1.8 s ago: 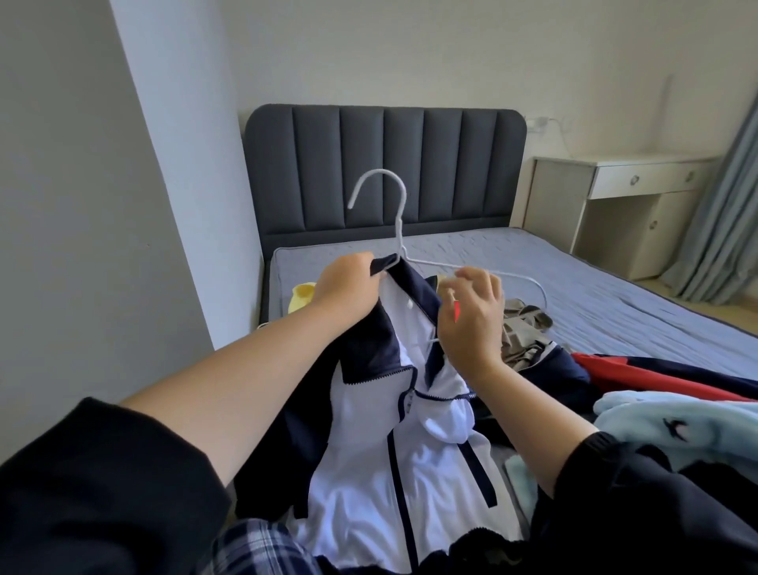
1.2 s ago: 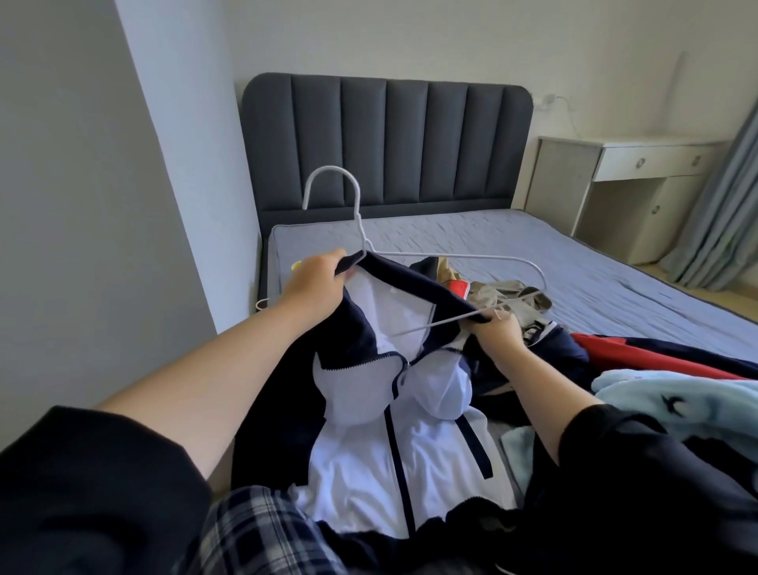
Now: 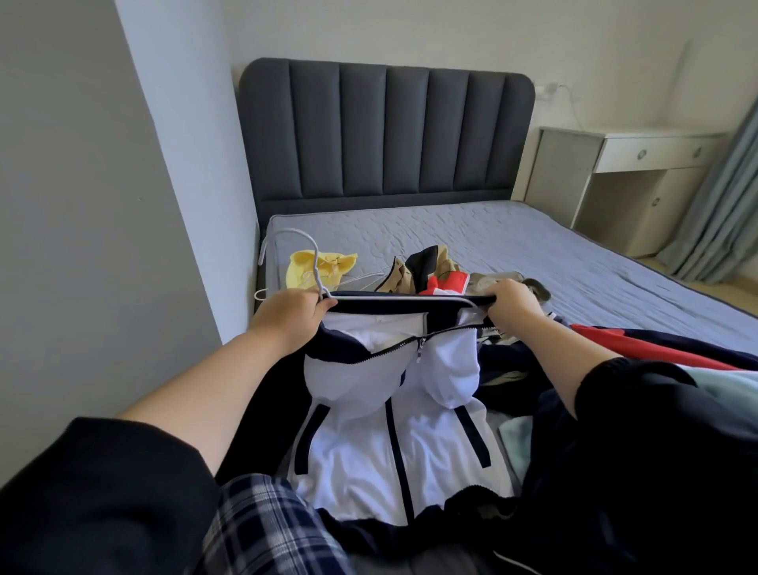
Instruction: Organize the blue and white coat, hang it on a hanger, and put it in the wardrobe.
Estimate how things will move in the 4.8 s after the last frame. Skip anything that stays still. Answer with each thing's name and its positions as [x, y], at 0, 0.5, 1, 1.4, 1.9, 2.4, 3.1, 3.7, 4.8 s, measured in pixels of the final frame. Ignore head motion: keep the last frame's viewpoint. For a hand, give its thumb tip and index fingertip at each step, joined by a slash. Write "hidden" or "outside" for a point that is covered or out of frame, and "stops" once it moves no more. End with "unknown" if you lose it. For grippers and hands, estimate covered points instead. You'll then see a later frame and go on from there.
navy and white zip jacket: [388, 409] [391, 408] [381, 394] [279, 278] outside outside [99, 268] [130, 269] [369, 144]
white wire hanger: [329, 296] [358, 306] [338, 263] [139, 13] outside outside outside outside hidden
left hand: [330, 293]/[323, 297] [360, 312]/[352, 316] [348, 270]/[336, 284] [175, 65]/[142, 81] outside outside outside outside outside
right hand: [498, 308]/[482, 312] [390, 295]/[389, 298] [389, 266]/[402, 284] [246, 60]/[264, 83] outside outside [48, 6]/[58, 20] [151, 21]/[148, 28] outside

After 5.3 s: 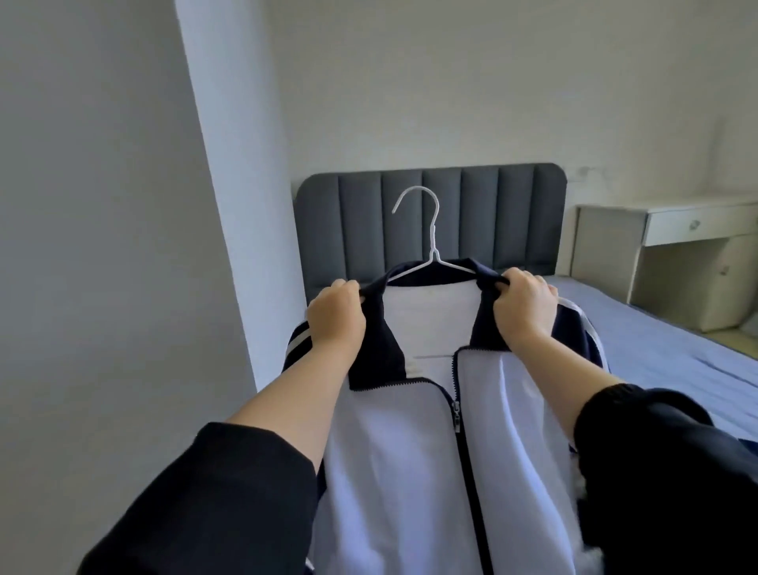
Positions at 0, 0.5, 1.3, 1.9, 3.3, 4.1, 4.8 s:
navy and white zip jacket: [450, 439] [439, 498] [438, 522] [435, 519] [428, 509] [426, 500] [423, 464]
white wire hanger: [434, 258] [410, 355] [379, 386] [379, 386] [379, 386] [388, 376] [392, 317]
left hand: [347, 292]/[349, 298] [357, 383]/[360, 381] [393, 484]/[402, 464] [429, 465]/[422, 469] [418, 442]/[411, 451] [392, 454]/[406, 446] [364, 339]/[355, 348]
right hand: [509, 288]/[505, 289] [466, 366]/[465, 366] [434, 455]/[435, 453] [426, 447]/[428, 452] [412, 393]/[407, 398] [442, 375]/[449, 395] [467, 307]/[480, 323]

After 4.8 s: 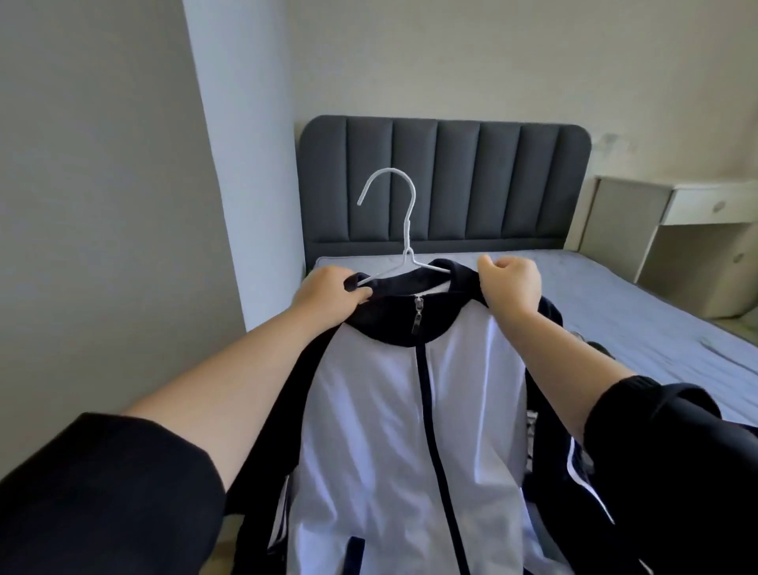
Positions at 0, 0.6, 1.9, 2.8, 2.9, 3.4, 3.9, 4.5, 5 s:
navy and white zip jacket: [424, 427] [421, 344] [62, 285] outside outside outside hidden hidden hidden
white wire hanger: [409, 260] [413, 98] outside outside outside hidden hidden hidden hidden
left hand: [368, 289]/[358, 299] [356, 159]/[350, 151] outside outside outside unknown
right hand: [488, 263]/[502, 280] [470, 211]/[459, 207] outside/[152, 28] outside outside outside unknown

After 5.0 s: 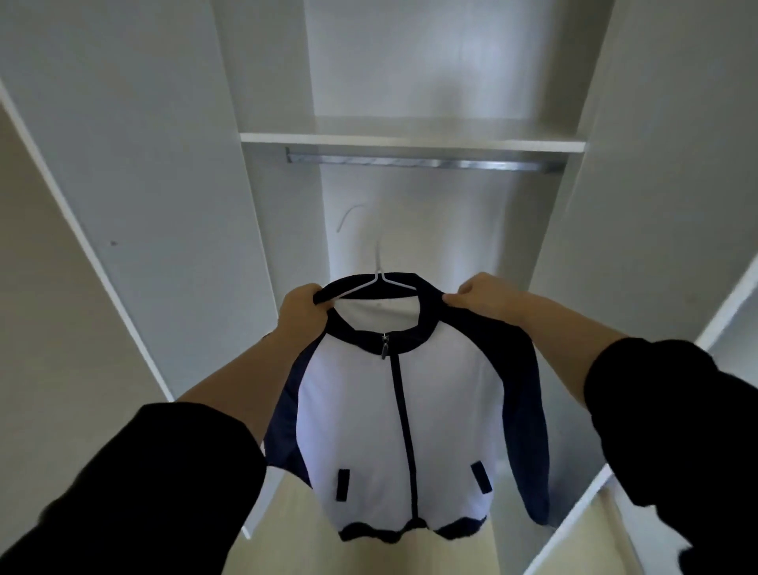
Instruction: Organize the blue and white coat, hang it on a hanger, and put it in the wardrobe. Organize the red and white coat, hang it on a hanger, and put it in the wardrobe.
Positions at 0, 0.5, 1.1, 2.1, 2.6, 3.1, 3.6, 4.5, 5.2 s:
navy and white zip jacket: [403, 409] [383, 344] [371, 316] [346, 314] [335, 306] [319, 306] [321, 324] [321, 324] hidden
white wire hanger: [380, 277] [349, 219] [335, 190] [313, 184] [316, 186] [297, 185] [291, 177] hidden hidden
left hand: [324, 299]/[325, 306] [316, 236]/[316, 240] [331, 221]/[333, 223] [308, 202]/[310, 206] [323, 219]/[318, 224] [289, 216]/[289, 219] [317, 222]/[318, 206] [604, 439]/[654, 388] unknown
right hand: [441, 296]/[463, 315] [391, 238]/[412, 240] [356, 212]/[366, 221] [319, 211]/[314, 211] [336, 207]/[335, 207] [338, 220]/[339, 223] [357, 225]/[357, 219] [697, 527]/[754, 482] unknown

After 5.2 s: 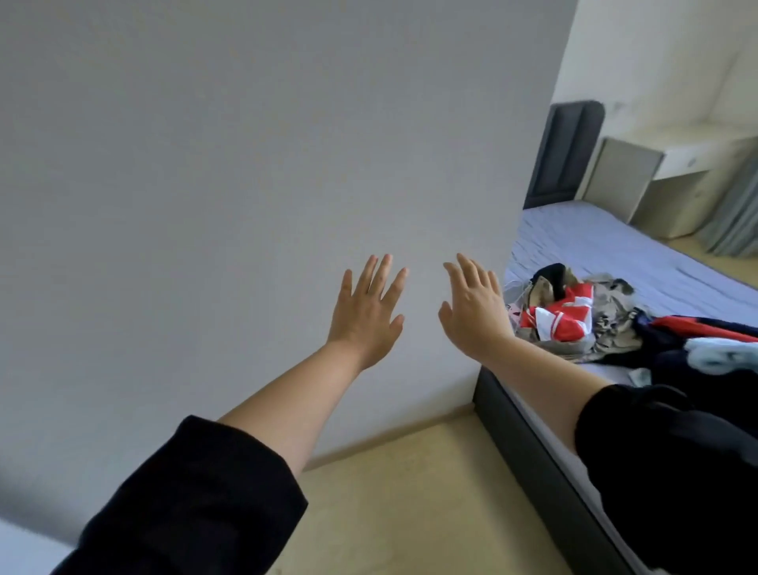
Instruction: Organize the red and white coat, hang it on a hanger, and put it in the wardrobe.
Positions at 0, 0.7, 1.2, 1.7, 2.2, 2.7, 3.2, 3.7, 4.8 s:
red and white zip jacket: [563, 318] [563, 318] [563, 318] [563, 318] [563, 318] [558, 333] [567, 329] [594, 310] [624, 284]
left hand: [404, 310]/[400, 264] [578, 281]/[583, 253] [572, 281]/[574, 262] [558, 278]/[557, 266] [557, 317]/[548, 304] [556, 336]/[546, 324] [561, 332]/[557, 324] [579, 301]/[581, 300] [630, 242]/[627, 240]
right hand: [445, 296]/[448, 258] [612, 288]/[621, 269] [607, 294]/[611, 283] [585, 291]/[591, 282] [562, 316]/[567, 304] [558, 336]/[560, 325] [575, 332]/[573, 327] [597, 295]/[604, 297] [653, 208]/[637, 218]

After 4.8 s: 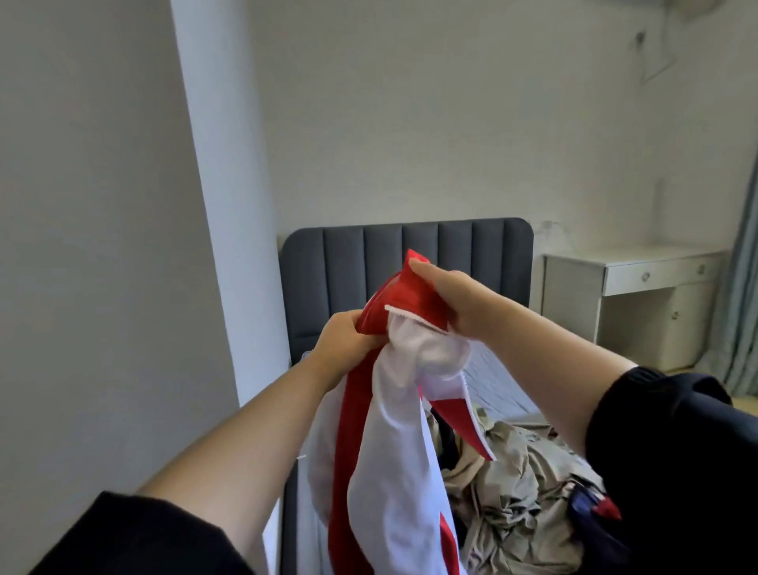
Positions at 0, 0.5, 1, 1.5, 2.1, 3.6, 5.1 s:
red and white zip jacket: [391, 421] [425, 423] [408, 442] [393, 474] [367, 497] [364, 434] outside
left hand: [392, 333]/[391, 330] [362, 268]/[372, 269] [385, 315]/[371, 337] [366, 326]/[354, 341] [282, 324]/[299, 321] [255, 278]/[262, 280] [292, 435]/[294, 440]
right hand: [403, 265]/[403, 289] [411, 288]/[400, 261] [388, 303]/[381, 284] [410, 299]/[406, 304] [464, 339]/[458, 337] [453, 266]/[450, 266] [473, 439]/[473, 429]

